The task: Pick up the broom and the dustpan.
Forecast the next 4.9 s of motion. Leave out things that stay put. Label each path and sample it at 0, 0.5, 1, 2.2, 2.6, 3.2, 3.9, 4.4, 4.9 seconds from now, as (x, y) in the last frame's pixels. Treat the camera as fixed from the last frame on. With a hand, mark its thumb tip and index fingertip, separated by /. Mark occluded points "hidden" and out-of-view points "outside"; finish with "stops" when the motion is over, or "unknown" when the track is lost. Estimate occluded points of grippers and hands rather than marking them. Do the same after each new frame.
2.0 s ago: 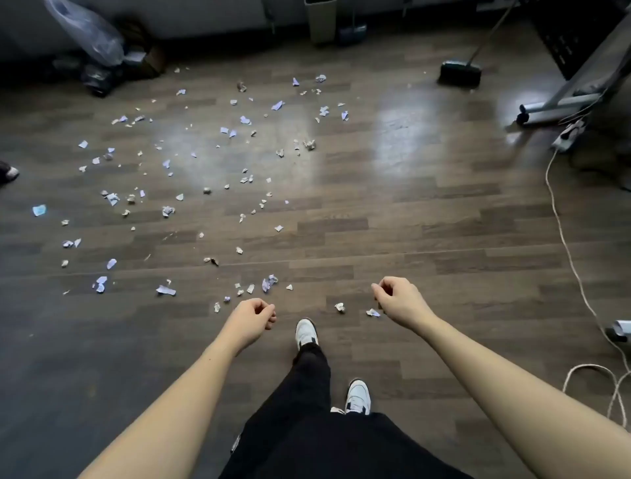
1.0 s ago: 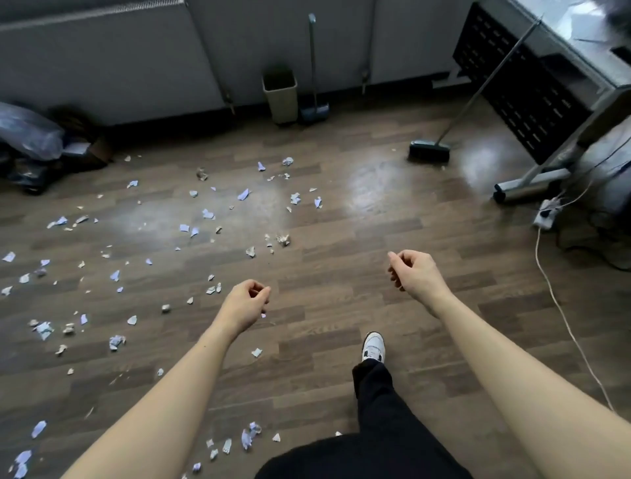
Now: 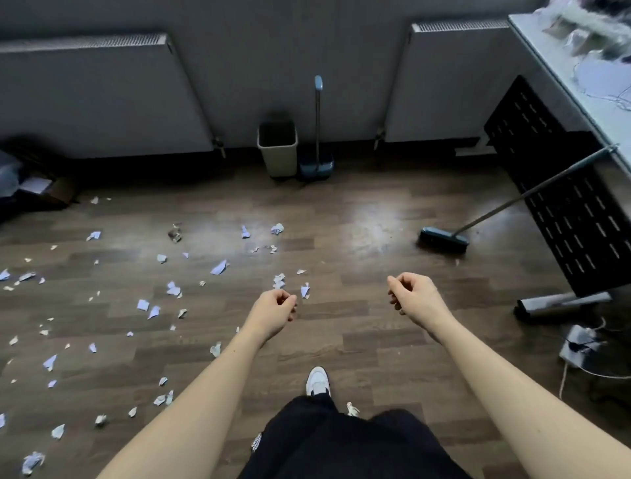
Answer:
blue broom with metal handle: (515, 201) (515, 201) (515, 201) (515, 201) (525, 208) (515, 216) (460, 187) (413, 176) (378, 162)
left hand: (292, 299)/(294, 309) (330, 209)/(332, 216) (360, 162)/(361, 167) (456, 135)/(455, 139) (472, 144)/(471, 149) (463, 151)/(462, 154) (458, 135)/(458, 139) (426, 126)/(425, 131) (395, 111)/(395, 116)
right hand: (390, 278)/(391, 296) (410, 191)/(411, 202) (423, 138)/(426, 147) (506, 128)/(508, 133) (524, 162)/(529, 159) (552, 169)/(545, 174) (510, 140)/(501, 146) (457, 141)/(457, 140) (401, 122)/(396, 121)

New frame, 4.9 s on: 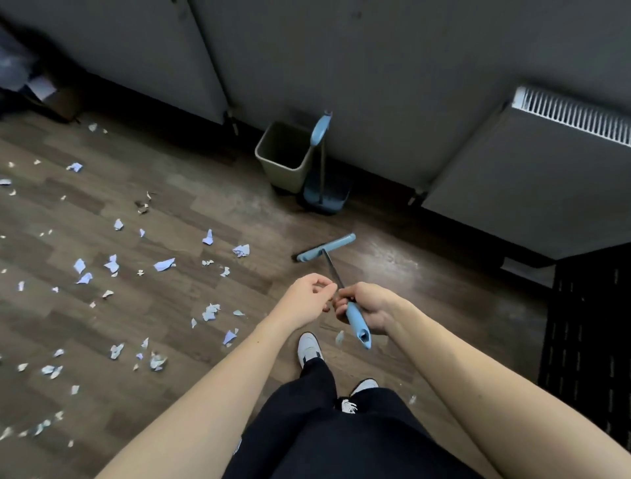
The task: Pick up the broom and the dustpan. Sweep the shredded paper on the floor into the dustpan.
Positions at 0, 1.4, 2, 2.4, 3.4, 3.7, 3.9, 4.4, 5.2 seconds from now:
blue broom with metal handle: (338, 281) (379, 190) (379, 183) (385, 182) (365, 246) (331, 276) (313, 297) (281, 312) (273, 247)
blue long-handled dustpan: (325, 192) (325, 192) (327, 190) (331, 202) (299, 246) (265, 278) (244, 296) (225, 306) (230, 283)
left hand: (335, 284)/(334, 288) (367, 114)/(362, 127) (337, 119)/(326, 120) (335, 117)/(337, 120) (290, 241)/(290, 245) (229, 314)/(229, 313) (184, 361)/(180, 357) (138, 384)/(133, 383) (155, 282)/(149, 286)
right hand: (341, 298)/(331, 297) (394, 157)/(391, 154) (383, 140)/(382, 138) (385, 141)/(385, 137) (380, 243)/(373, 249) (339, 294)/(332, 300) (312, 332)/(305, 330) (271, 350)/(260, 363) (259, 255)/(261, 254)

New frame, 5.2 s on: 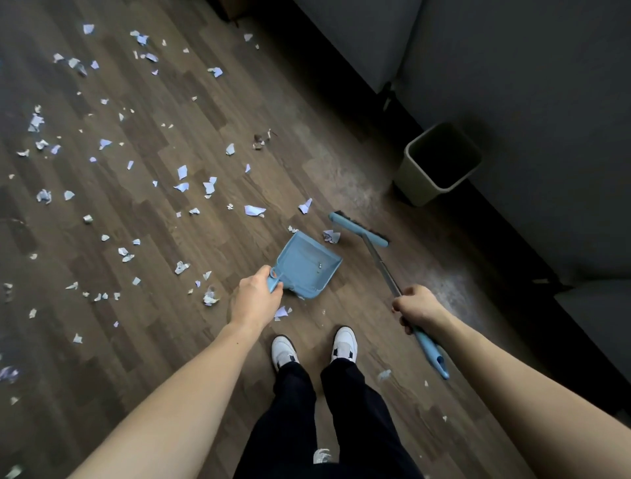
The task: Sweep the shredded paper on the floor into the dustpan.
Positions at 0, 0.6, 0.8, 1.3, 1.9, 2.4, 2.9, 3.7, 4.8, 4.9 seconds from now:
blue broom with metal handle: (386, 274) (373, 252) (375, 262) (367, 281) (354, 292) (340, 265) (322, 227) (324, 218) (315, 211) (303, 209)
blue long-handled dustpan: (307, 265) (298, 243) (297, 243) (300, 248) (297, 254) (259, 254) (257, 225) (264, 203) (252, 217) (239, 218)
crumpled pale paper scrap: (331, 236) (331, 236) (331, 236) (294, 256) (293, 256) (280, 251) (275, 235) (277, 236) (266, 242) (257, 242)
small lavender paper scrap: (306, 205) (306, 205) (306, 205) (306, 205) (306, 205) (306, 205) (306, 205) (297, 218) (264, 249) (255, 249)
left hand: (280, 281)/(273, 281) (273, 261)/(271, 266) (274, 262)/(270, 264) (278, 262)/(274, 264) (280, 266)/(276, 268) (232, 275)/(232, 269) (232, 242)/(228, 239) (239, 219)/(238, 221) (212, 242)/(208, 240) (199, 244)/(195, 241)
right hand: (399, 307)/(398, 303) (380, 274)/(378, 272) (382, 286)/(383, 284) (381, 302)/(375, 305) (370, 313)/(363, 311) (356, 289)/(351, 298) (337, 250)/(335, 254) (339, 231)/(338, 238) (329, 230)/(322, 231) (319, 227)/(313, 229)

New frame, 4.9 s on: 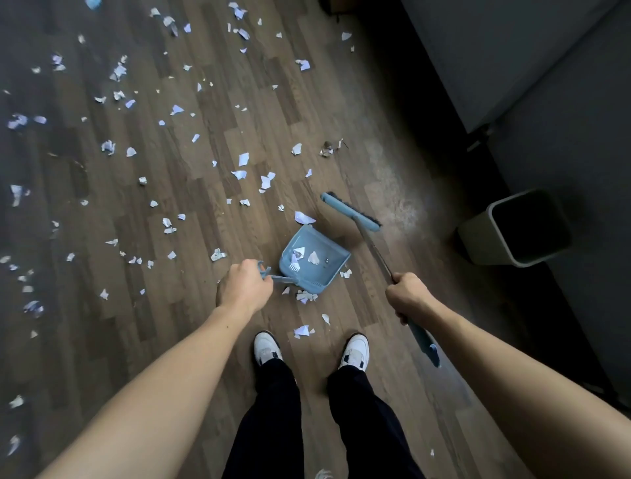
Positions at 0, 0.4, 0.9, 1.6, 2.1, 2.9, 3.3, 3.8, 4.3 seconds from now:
blue broom with metal handle: (383, 266) (335, 245) (311, 228) (299, 264) (298, 269) (360, 292) (353, 301) (304, 296) (320, 299)
blue long-handled dustpan: (314, 259) (261, 241) (241, 224) (248, 228) (248, 232) (264, 265) (270, 267) (268, 265) (267, 262)
crumpled pale paper scrap: (299, 253) (247, 235) (227, 218) hidden hidden hidden hidden hidden hidden
long lavender paper scrap: (304, 218) (304, 218) (304, 218) (281, 242) (280, 245) (284, 261) stops
left hand: (265, 275)/(260, 267) (222, 256)/(218, 254) (213, 238)/(215, 238) (219, 232)/(219, 233) (218, 235)/(217, 235) (213, 268)/(210, 270) (222, 269)/(220, 273) (224, 264)/(222, 266) (224, 263)/(223, 262)
right hand: (397, 295)/(385, 290) (345, 274)/(339, 263) (316, 256)/(315, 247) (316, 284)/(308, 284) (311, 288)/(305, 288) (364, 321)/(357, 318) (357, 330)/(349, 327) (316, 315)/(308, 307) (325, 324)/(317, 326)

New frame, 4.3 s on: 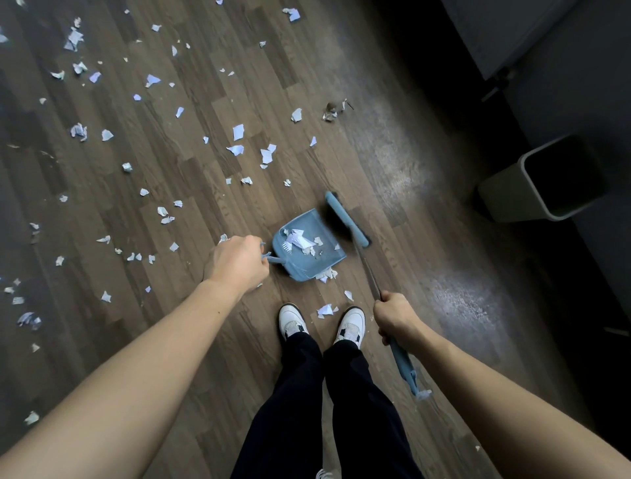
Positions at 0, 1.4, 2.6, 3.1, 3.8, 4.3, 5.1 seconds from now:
blue broom with metal handle: (372, 281) (373, 266) (417, 70) (403, 39) (387, 74) (375, 99) (347, 41)
blue long-handled dustpan: (308, 246) (296, 249) (326, 63) (323, 45) (321, 45) (314, 53) (255, 50)
long lavender paper scrap: (301, 240) (296, 241) (306, 124) (306, 118) (306, 124) (303, 125) (262, 129)
crumpled brownish paper scrap: (330, 112) (330, 112) (330, 112) (330, 112) (318, 138) (317, 140) (278, 140)
left hand: (259, 252)/(257, 251) (247, 261)/(245, 256) (287, 73)/(283, 79) (286, 56)/(281, 64) (284, 57)/(282, 61) (283, 63)/(281, 69) (219, 61)/(217, 68)
right hand: (383, 307)/(373, 311) (391, 297)/(385, 294) (427, 92)/(420, 100) (414, 58)/(411, 64) (406, 81)/(398, 94) (397, 109)/(388, 122) (360, 58)/(355, 69)

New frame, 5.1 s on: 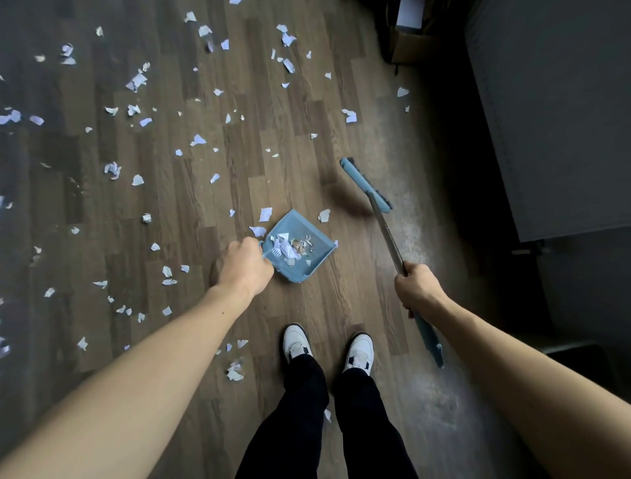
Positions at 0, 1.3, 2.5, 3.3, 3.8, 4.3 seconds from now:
blue broom with metal handle: (393, 250) (351, 250) (385, 278) (350, 282) (347, 275) (404, 194)
blue long-handled dustpan: (299, 246) (292, 236) (290, 262) (282, 261) (278, 256) (318, 144)
long lavender paper scrap: (288, 250) (279, 239) (277, 263) (269, 263) (266, 256) (305, 144)
crumpled brownish paper scrap: (301, 245) (300, 244) (296, 261) (294, 260) (293, 257) (315, 186)
white paper scrap: (323, 215) (294, 234) (286, 240) (286, 240) (285, 238) (304, 168)
left hand: (260, 255)/(255, 253) (256, 246)/(255, 248) (242, 269)/(240, 267) (242, 270)/(238, 270) (234, 261)/(230, 260) (263, 142)/(263, 146)
right hand: (402, 277)/(394, 276) (367, 278)/(358, 275) (394, 311)/(388, 307) (361, 303)/(355, 304) (363, 294)/(353, 297) (414, 221)/(402, 227)

